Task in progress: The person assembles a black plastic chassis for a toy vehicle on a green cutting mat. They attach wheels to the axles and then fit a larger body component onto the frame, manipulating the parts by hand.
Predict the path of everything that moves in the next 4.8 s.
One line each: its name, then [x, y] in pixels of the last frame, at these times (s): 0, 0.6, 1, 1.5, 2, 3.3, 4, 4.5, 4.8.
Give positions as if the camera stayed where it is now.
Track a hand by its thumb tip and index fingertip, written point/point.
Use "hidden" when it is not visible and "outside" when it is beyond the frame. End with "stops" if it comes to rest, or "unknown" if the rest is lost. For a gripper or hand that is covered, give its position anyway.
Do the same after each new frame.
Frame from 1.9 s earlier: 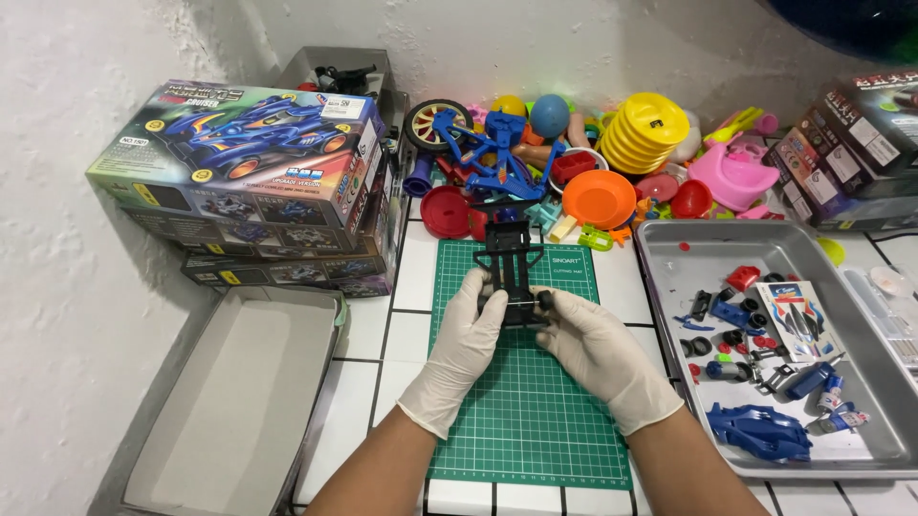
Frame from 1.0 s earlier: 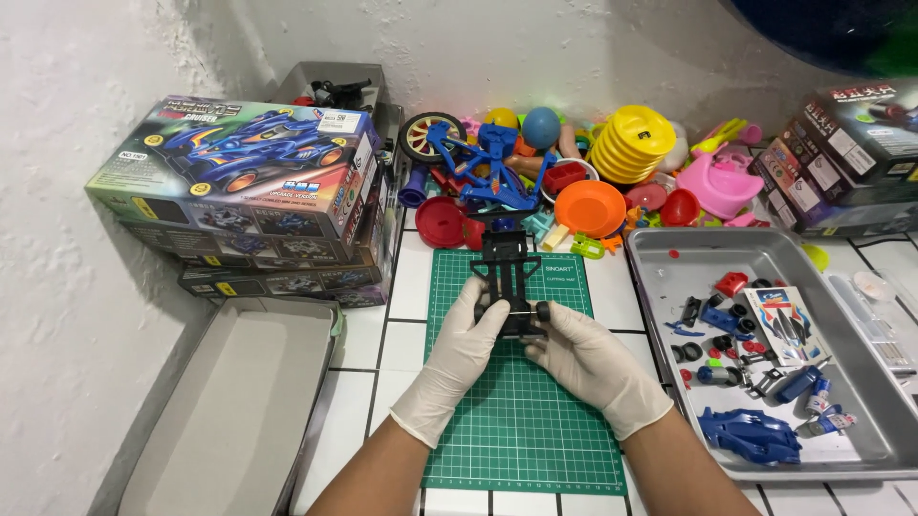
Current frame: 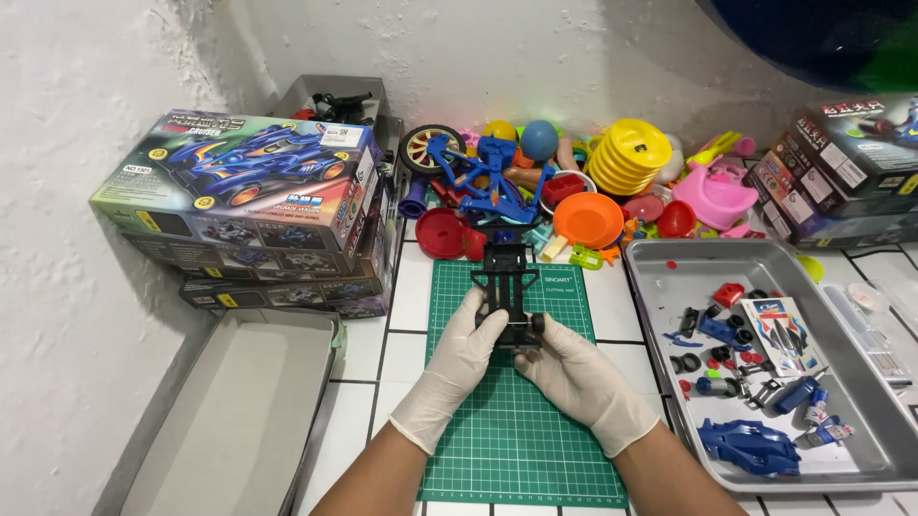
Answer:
black toy car chassis: [506, 292] [507, 293] [509, 291] [505, 294] [509, 295] [527, 357] [508, 327] stops
left hand: [512, 311]/[513, 291] [506, 312]/[513, 295] [509, 313]/[514, 302] [512, 311]/[511, 301] [512, 311]/[509, 304] [464, 286]/[525, 336] [518, 314]/[516, 307] [523, 317]/[523, 311] [524, 323]/[508, 288]
right hand: [542, 317]/[514, 315] [547, 315]/[524, 321] [548, 317]/[524, 323] [546, 315]/[517, 316] [542, 318]/[519, 318] [560, 327]/[536, 304] [547, 319]/[544, 294] [562, 330]/[542, 324] [551, 319]/[563, 279]

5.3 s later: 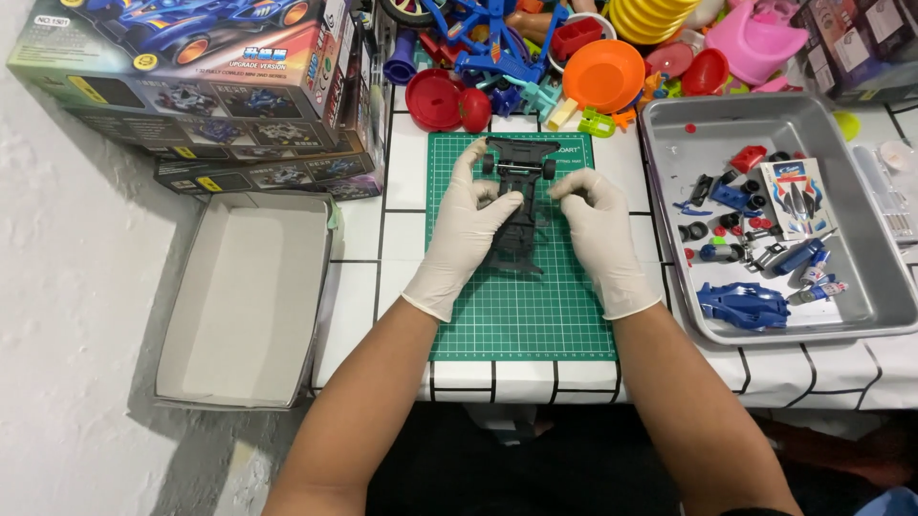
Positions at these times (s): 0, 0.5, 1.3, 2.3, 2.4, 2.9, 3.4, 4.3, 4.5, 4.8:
right hand: [567, 204]/[554, 188] [574, 204]/[557, 178] [545, 191]/[556, 162] [543, 188]/[554, 160] [539, 189]/[558, 150] [573, 191]/[581, 149] [580, 192]/[583, 169] [579, 177]/[577, 186] [574, 182]/[570, 192] [569, 186]/[569, 168]

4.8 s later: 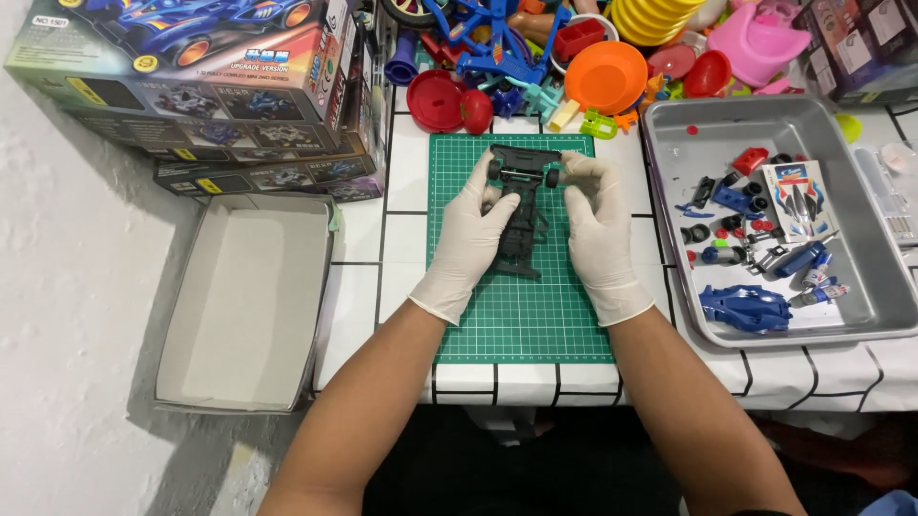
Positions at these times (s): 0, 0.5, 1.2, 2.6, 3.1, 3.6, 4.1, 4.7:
right hand: [571, 188]/[571, 170] [580, 183]/[580, 186] [583, 183]/[580, 190] [826, 259]/[833, 280] [781, 251]/[775, 251] [765, 258]/[762, 262] [772, 255]/[771, 272] [790, 235]/[781, 242]

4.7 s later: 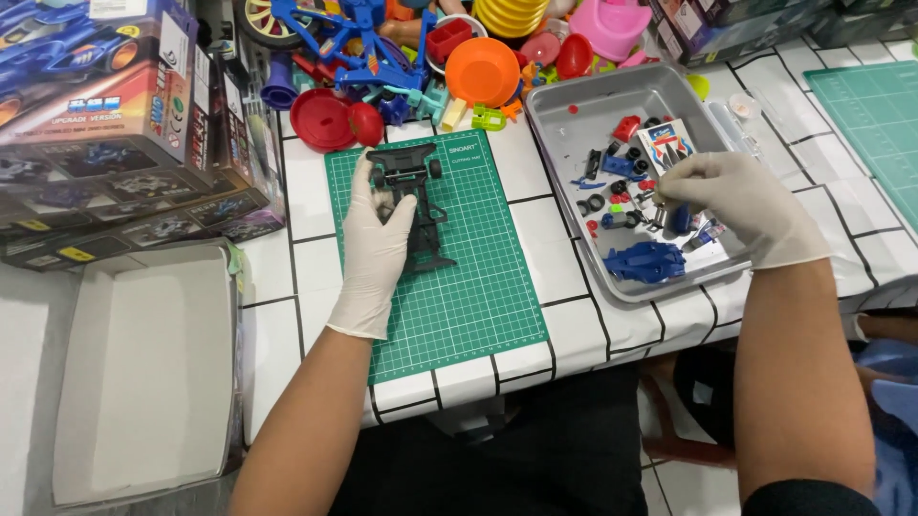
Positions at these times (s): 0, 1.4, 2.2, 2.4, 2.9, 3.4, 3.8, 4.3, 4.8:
left hand: [408, 198]/[367, 150] [408, 188]/[383, 161] [413, 190]/[392, 163] [413, 189]/[395, 164] [406, 185]/[393, 164] [386, 179]/[383, 177] [387, 181]/[384, 181] [394, 184]/[394, 182] [394, 187]/[398, 181]
right hand: [661, 191]/[656, 198] [413, 164]/[410, 152] [411, 170]/[406, 169] [412, 170]/[405, 170] [410, 166]/[406, 173] [427, 170]/[396, 156] [394, 192]/[404, 125] [398, 184]/[414, 130] [394, 182]/[419, 129]

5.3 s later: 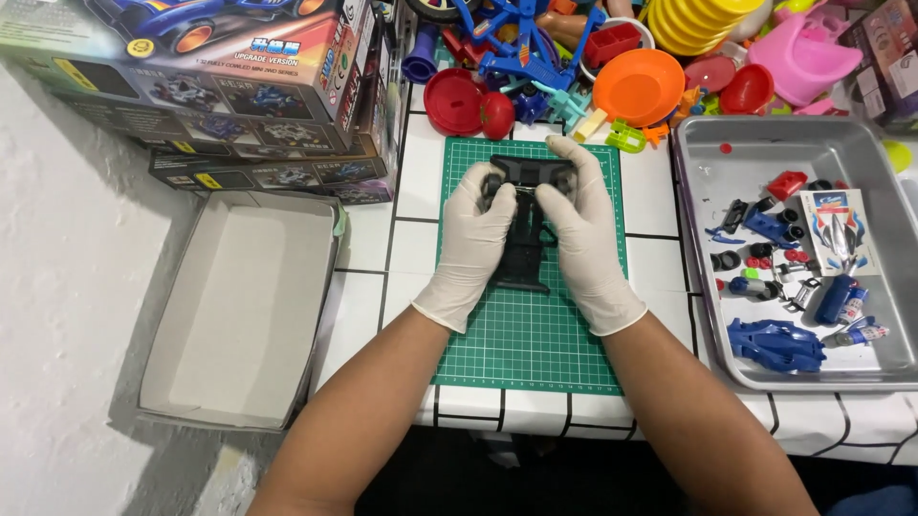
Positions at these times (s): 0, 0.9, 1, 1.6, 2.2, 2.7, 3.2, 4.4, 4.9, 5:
right hand: [540, 183]/[557, 138] [576, 168]/[576, 183] [595, 167]/[583, 193] outside/[908, 256] outside/[882, 268] [870, 307]/[831, 273] [843, 302]/[816, 290] [833, 302]/[806, 308] [879, 304]/[861, 279] [853, 326]/[843, 291]

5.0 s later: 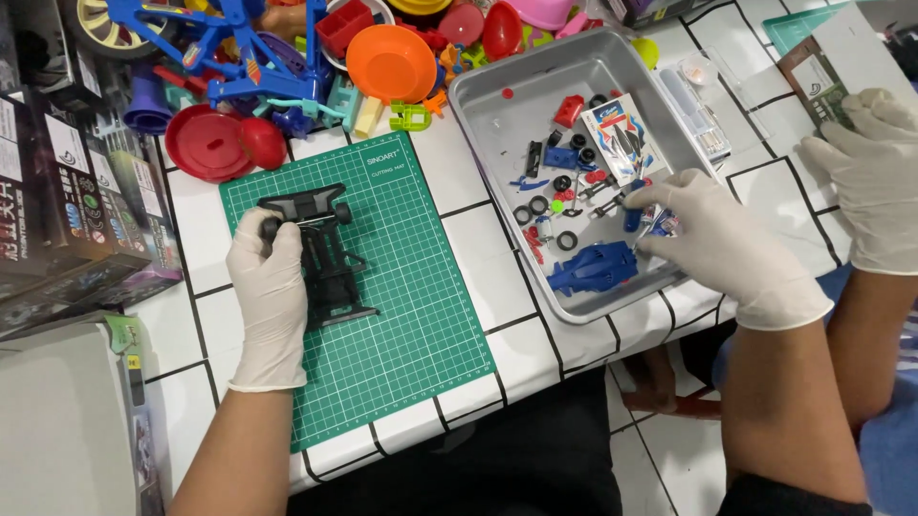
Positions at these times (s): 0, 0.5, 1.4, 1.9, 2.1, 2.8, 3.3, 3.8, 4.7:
printed sticker sheet: [622, 138] [622, 138] [714, 164] [590, 103] stops
tiny metal part: hidden hidden hidden hidden hidden [572, 153] [359, 208] [362, 187] hidden
right hand: [635, 239]/[622, 207] [614, 235]/[610, 211] [710, 100]/[687, 108] [619, 136]/[607, 132] [627, 167]/[619, 168] [572, 165]/[582, 150] [356, 218]/[356, 192] [369, 196]/[358, 177] [375, 191]/[382, 195]

